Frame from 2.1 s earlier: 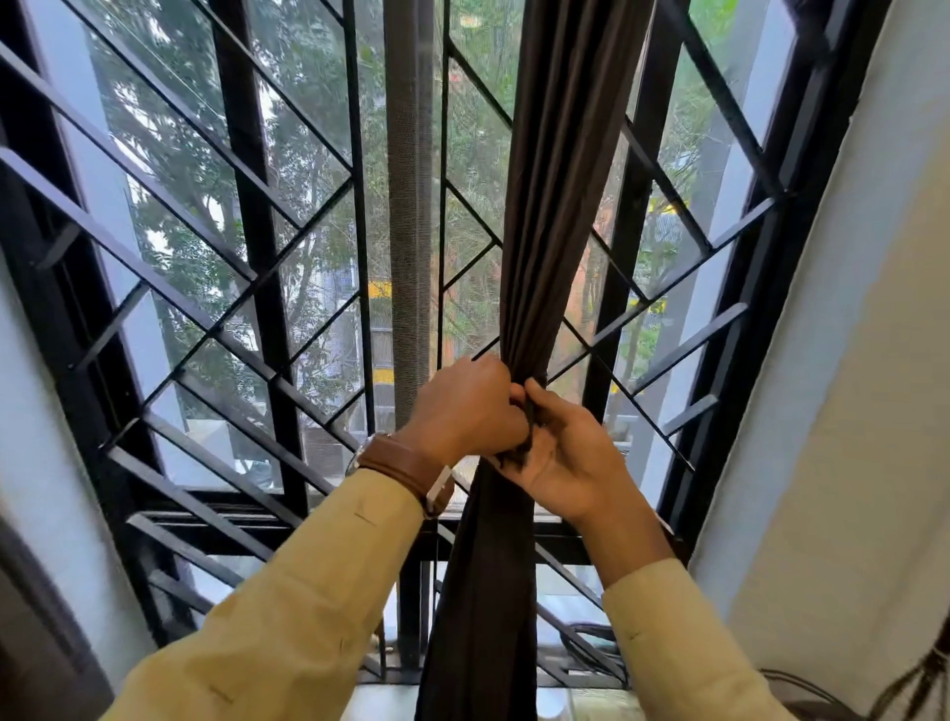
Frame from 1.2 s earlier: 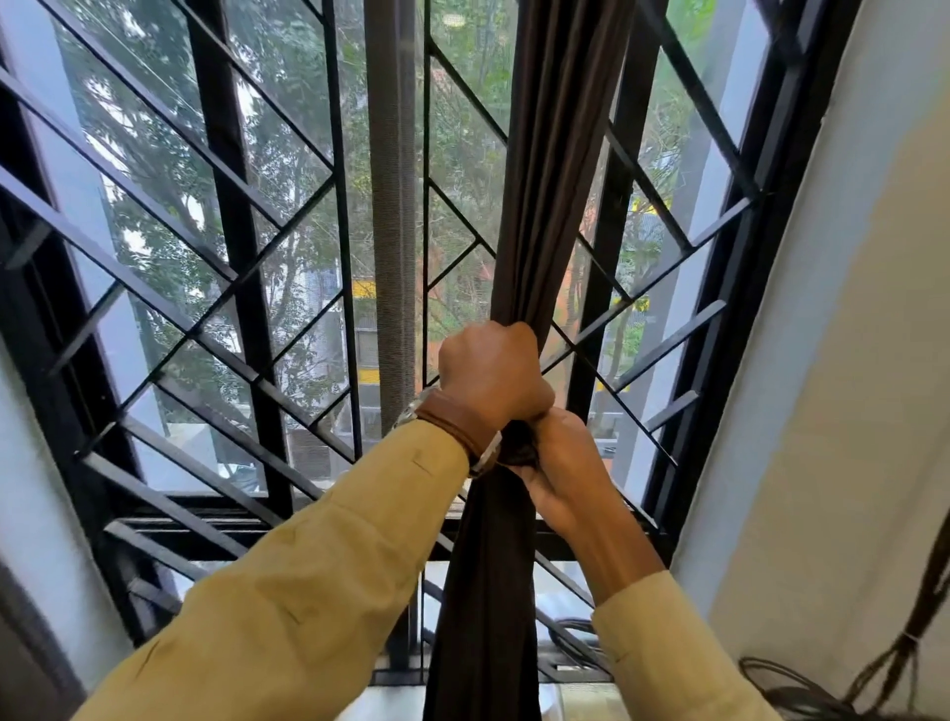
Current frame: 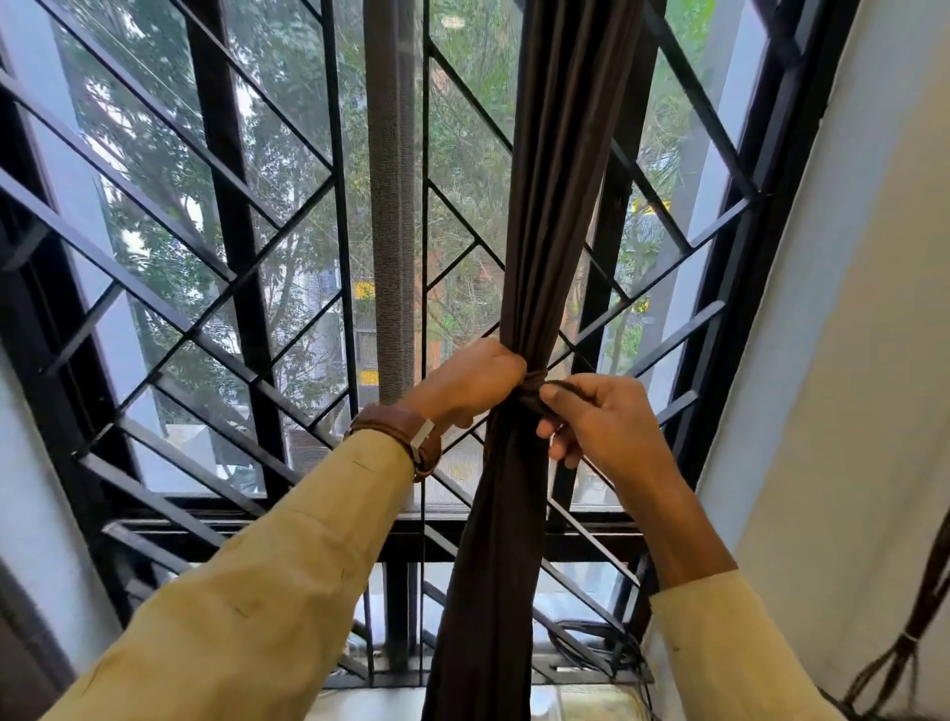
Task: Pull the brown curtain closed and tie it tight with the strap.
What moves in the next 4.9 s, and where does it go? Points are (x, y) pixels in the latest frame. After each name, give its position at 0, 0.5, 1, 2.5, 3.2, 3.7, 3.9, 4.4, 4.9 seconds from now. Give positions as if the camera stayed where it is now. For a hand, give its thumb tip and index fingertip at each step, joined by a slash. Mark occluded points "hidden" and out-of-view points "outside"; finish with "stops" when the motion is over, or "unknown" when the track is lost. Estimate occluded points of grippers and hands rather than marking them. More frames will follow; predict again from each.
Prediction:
brown curtain: (530, 327) (533, 324) (522, 315) (523, 312) (521, 310) (518, 308) (515, 302) (513, 284) (521, 291)
brown curtain strap: (534, 389) (534, 377) (527, 363) (514, 379) (518, 372) (516, 371) (513, 365) (509, 343) (513, 354)
left hand: (515, 367)/(515, 385) (544, 396)/(515, 402) (525, 385)/(511, 380) (513, 360)/(510, 379) (507, 363)/(506, 360) (501, 363)/(488, 362) (499, 355)/(481, 357) (474, 328)/(453, 332) (474, 335)/(454, 342)
right hand: (547, 385)/(539, 409) (555, 385)/(540, 350) (545, 340)/(530, 334) (514, 379)/(525, 404) (530, 380)/(540, 404) (532, 377)/(538, 404) (534, 371)/(538, 389) (553, 352)/(558, 370) (560, 368)/(574, 387)

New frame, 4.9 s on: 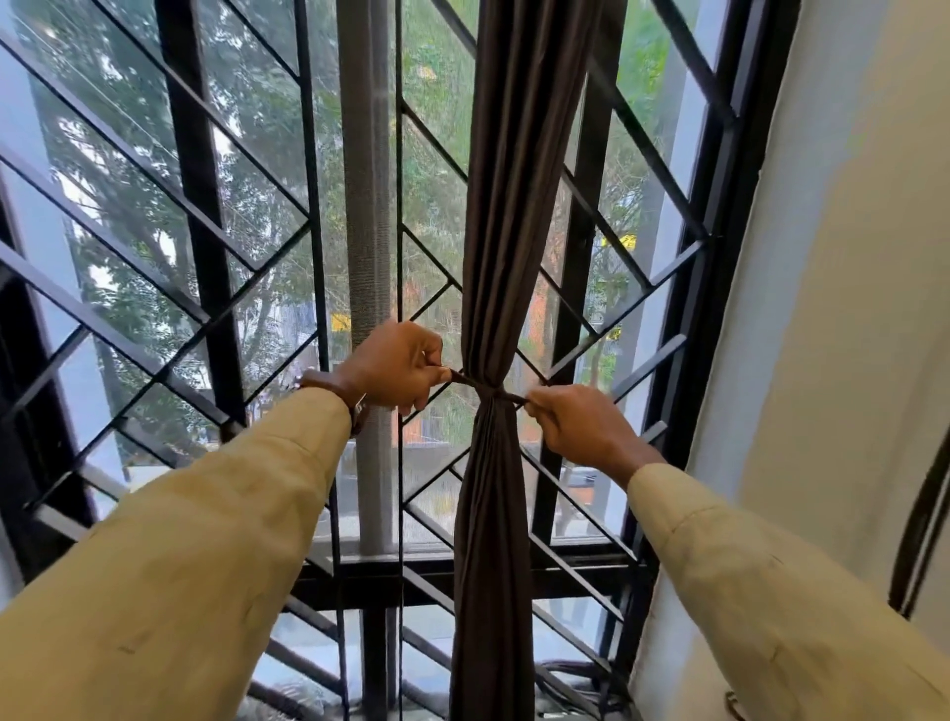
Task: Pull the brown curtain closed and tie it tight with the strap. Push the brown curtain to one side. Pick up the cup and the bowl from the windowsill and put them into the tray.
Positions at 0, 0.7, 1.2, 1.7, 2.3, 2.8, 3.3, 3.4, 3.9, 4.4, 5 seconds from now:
brown curtain: (493, 330) hidden hidden hidden hidden hidden hidden (775, 274) (707, 386) outside outside
brown curtain strap: (488, 389) (503, 423) hidden hidden hidden hidden hidden (729, 403) (724, 407) (779, 439) hidden

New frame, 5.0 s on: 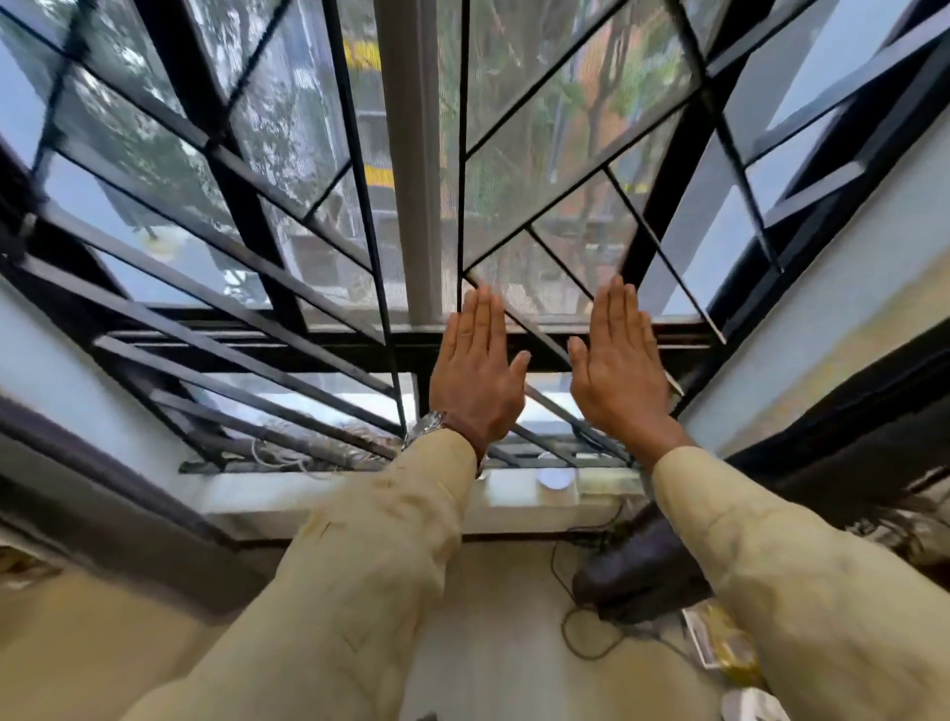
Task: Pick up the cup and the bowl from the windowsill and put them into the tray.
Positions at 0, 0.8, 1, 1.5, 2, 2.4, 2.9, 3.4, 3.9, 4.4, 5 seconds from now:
small white cup: (474, 473) (474, 473) (474, 473) (474, 473) (474, 473) (474, 473) (474, 473) (473, 470) (473, 476) (472, 490) (462, 501)
white bowl: (555, 479) (555, 479) (555, 479) (555, 479) (555, 479) (555, 479) (555, 479) (554, 473) (552, 477) (548, 489) (541, 497)
left hand: (524, 350)/(491, 296) (502, 442)/(481, 403) (510, 453)/(489, 417) (515, 490)/(494, 459) (505, 502)/(481, 482) (501, 498)/(475, 492) (482, 484)/(484, 493) (478, 473)/(466, 478) (479, 485)/(483, 486) (479, 504)/(482, 499) (465, 512)/(468, 507)
right hand: (578, 335)/(611, 284) (540, 429)/(563, 396) (547, 443)/(567, 411) (552, 473)/(570, 445) (550, 490)/(567, 467) (545, 493)/(563, 479) (556, 490)/(559, 499) (557, 488)/(561, 488) (559, 494)/(561, 490) (556, 506)/(554, 499) (553, 513)/(553, 512)

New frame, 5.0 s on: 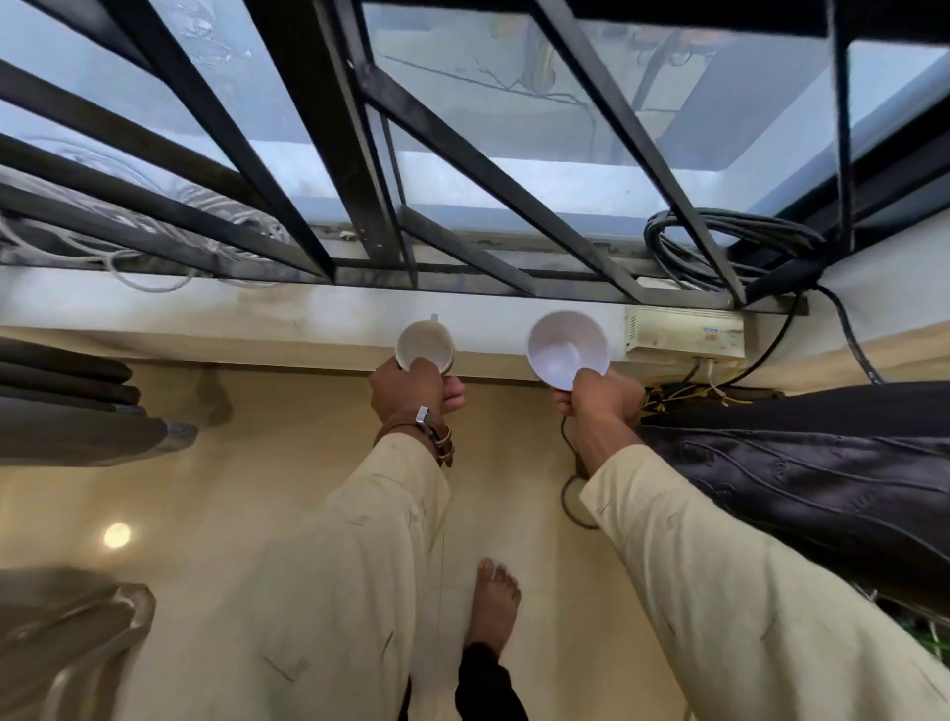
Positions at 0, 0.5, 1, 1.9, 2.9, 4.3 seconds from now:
small white cup: (425, 346) (362, 334) (239, 359) outside outside outside
white bowl: (567, 349) (546, 316) (460, 324) outside outside outside
left hand: (422, 372)/(430, 360) (358, 363)/(361, 349) (246, 400)/(271, 377) outside outside outside
right hand: (585, 383)/(584, 377) (576, 359)/(573, 342) (547, 362)/(544, 343) (166, 467)/(200, 433) outside outside

